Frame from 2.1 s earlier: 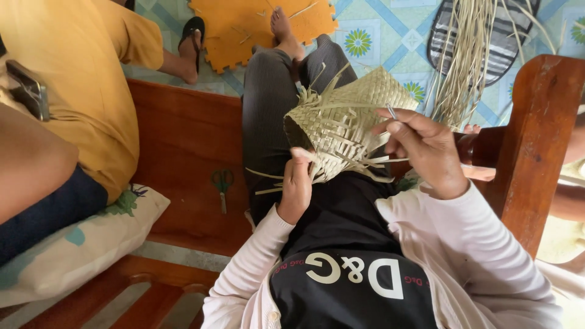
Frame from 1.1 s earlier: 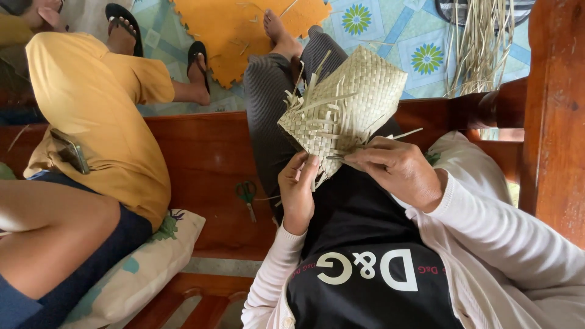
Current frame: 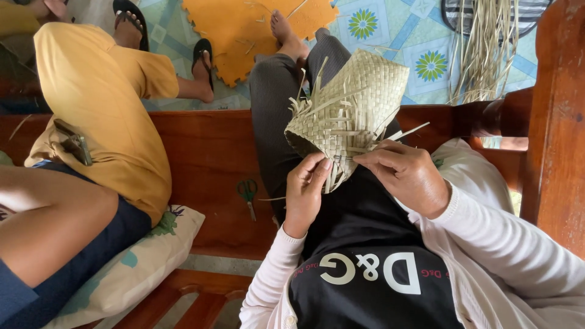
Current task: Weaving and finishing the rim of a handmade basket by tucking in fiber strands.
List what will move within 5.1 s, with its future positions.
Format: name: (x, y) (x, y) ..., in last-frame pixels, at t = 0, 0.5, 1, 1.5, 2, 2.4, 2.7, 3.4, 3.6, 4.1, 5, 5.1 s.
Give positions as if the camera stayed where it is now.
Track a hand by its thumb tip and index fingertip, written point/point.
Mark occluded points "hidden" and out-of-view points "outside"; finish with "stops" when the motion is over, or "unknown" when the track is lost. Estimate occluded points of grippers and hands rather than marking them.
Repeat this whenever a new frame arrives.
left hand: (328, 162)/(334, 163) (331, 162)/(340, 162) (326, 163)/(335, 166) (327, 165)/(332, 168) (329, 163)/(334, 165) (329, 163)/(333, 162) (332, 163)/(336, 168) (330, 162)/(334, 167) (332, 164)/(336, 168) (337, 167)/(335, 173) stops
right hand: (364, 158)/(358, 159) (380, 162)/(364, 165) (363, 161)/(347, 162) (364, 161)/(353, 160) (367, 162)/(358, 161) (365, 163)/(351, 160) (364, 164)/(352, 160) (362, 166)/(350, 162) (362, 166)/(351, 162) (363, 161)/(362, 158) (359, 165)/(358, 161) (359, 166)/(357, 161)

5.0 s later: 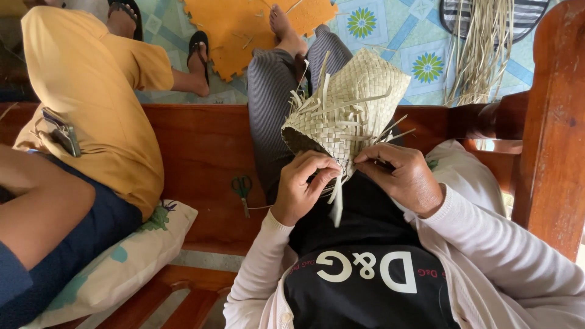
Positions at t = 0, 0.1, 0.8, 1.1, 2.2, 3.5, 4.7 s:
left hand: (339, 168)/(339, 169) (336, 166)/(336, 166) (333, 167)/(332, 164) (334, 167)/(333, 164) (332, 161)/(332, 161) (329, 155)/(326, 153) (334, 160)/(329, 165)
right hand: (358, 164)/(357, 160) (357, 164)/(356, 160) (356, 169)/(354, 164) (356, 167)/(354, 163) (352, 164)/(349, 162) (352, 163)/(340, 156) (351, 166)/(345, 160)

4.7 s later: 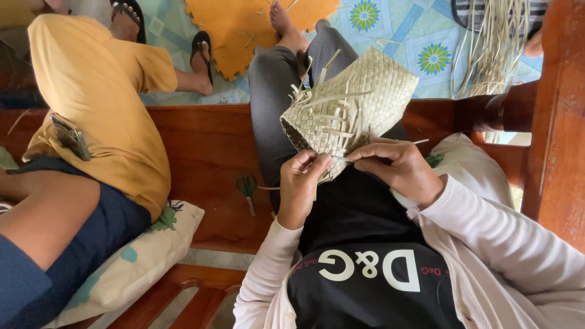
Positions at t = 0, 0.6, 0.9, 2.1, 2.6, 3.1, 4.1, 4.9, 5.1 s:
woven straw basket: (347, 108) (351, 103) (353, 105) (335, 103) (334, 101) (350, 104) (339, 110) stops
small metal weaving tool: (345, 159) (360, 153) (358, 152) (347, 156) (348, 157) hidden hidden hidden hidden
left hand: (334, 157)/(330, 162) (334, 157)/(332, 157) (335, 157)/(341, 166) (322, 153)/(324, 145) (328, 156)/(319, 142) (333, 162)/(326, 156) (328, 164)/(331, 160) (331, 160)/(334, 156) (332, 160)/(334, 157)
right hand: (352, 163)/(345, 157) (348, 162)/(353, 155) (351, 160)/(355, 156) (363, 161)/(355, 157) (364, 160)/(356, 157) (356, 161)/(349, 158) (362, 163)/(351, 161) stops

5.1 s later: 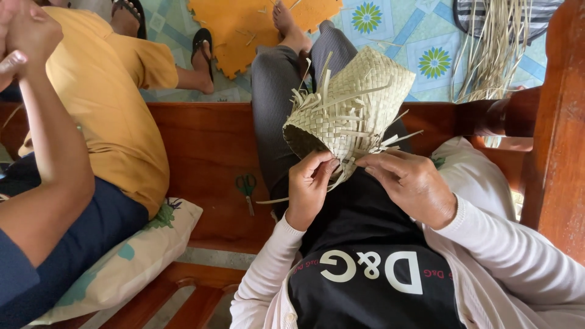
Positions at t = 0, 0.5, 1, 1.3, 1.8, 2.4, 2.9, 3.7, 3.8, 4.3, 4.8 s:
woven straw basket: (347, 110) (348, 111) (355, 104) (356, 103) (354, 106) (354, 109) (354, 109) (351, 112) (351, 111) (348, 102) (334, 108)
left hand: (335, 160)/(337, 157) (339, 163)/(340, 158) (334, 173)/(337, 142) (322, 158)/(343, 155) (354, 185)/(354, 183) (344, 160)/(340, 158) (346, 164)/(339, 159) (340, 161)/(336, 166) (335, 162)/(331, 164) (344, 149)/(339, 146) (318, 141)/(313, 137)
right hand: (367, 164)/(359, 162) (365, 160)/(362, 159) (368, 150)/(371, 146) (364, 155)/(369, 150) (363, 156)/(367, 152) (364, 167)/(363, 163) (359, 167)/(359, 163) (357, 168)/(353, 165) (359, 168)/(351, 163) (355, 160)/(349, 152) (350, 170)/(332, 152)

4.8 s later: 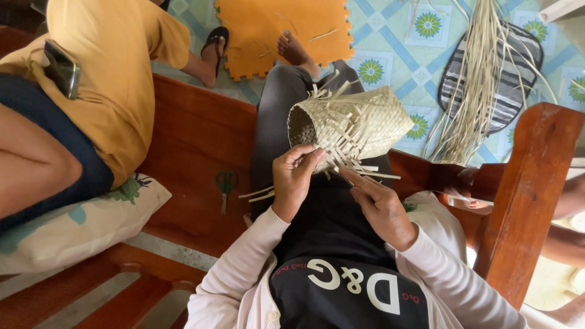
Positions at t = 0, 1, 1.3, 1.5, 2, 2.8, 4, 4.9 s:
woven straw basket: (349, 127) (350, 123) (351, 125) (352, 125) (360, 128) (368, 136) stops
small metal weaving tool: (340, 171) (355, 176) (345, 184) (374, 182) (355, 174) (355, 177) (349, 184) hidden
left hand: (325, 152)/(320, 148) (324, 162)/(309, 143) (333, 168)/(327, 156) (332, 164)/(329, 158) (334, 163)/(322, 183) (330, 167)/(325, 144) (339, 180)/(338, 176) (346, 180)/(345, 169)
right hand: (349, 185)/(338, 164) (364, 185)/(354, 170) (356, 192)/(343, 179) (384, 187)/(377, 178) (365, 177)/(361, 172) (361, 179)/(361, 175) (354, 187)/(354, 183) (353, 190)/(353, 184)

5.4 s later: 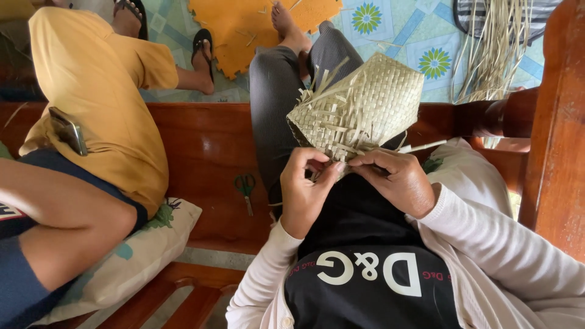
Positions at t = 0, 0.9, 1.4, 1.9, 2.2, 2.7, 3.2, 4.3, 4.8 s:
small metal weaving tool: hidden hidden hidden hidden hidden (340, 183) (359, 168) (380, 151) (358, 173)
left hand: (343, 162)/(326, 159) (346, 158)/(332, 157) (343, 156)/(337, 163) (336, 158)/(331, 169) (320, 150)/(325, 168) (320, 155)/(325, 174) (333, 155)/(329, 181) (340, 162)/(342, 162) (345, 161)/(342, 180)
right hand: (356, 165)/(355, 162) (349, 163)/(344, 153) (354, 166)/(342, 151) (373, 169)/(345, 158) (372, 168)/(346, 159) (368, 185)/(340, 179) (349, 172)/(351, 159) (368, 161)/(368, 153) (359, 167)/(360, 162)

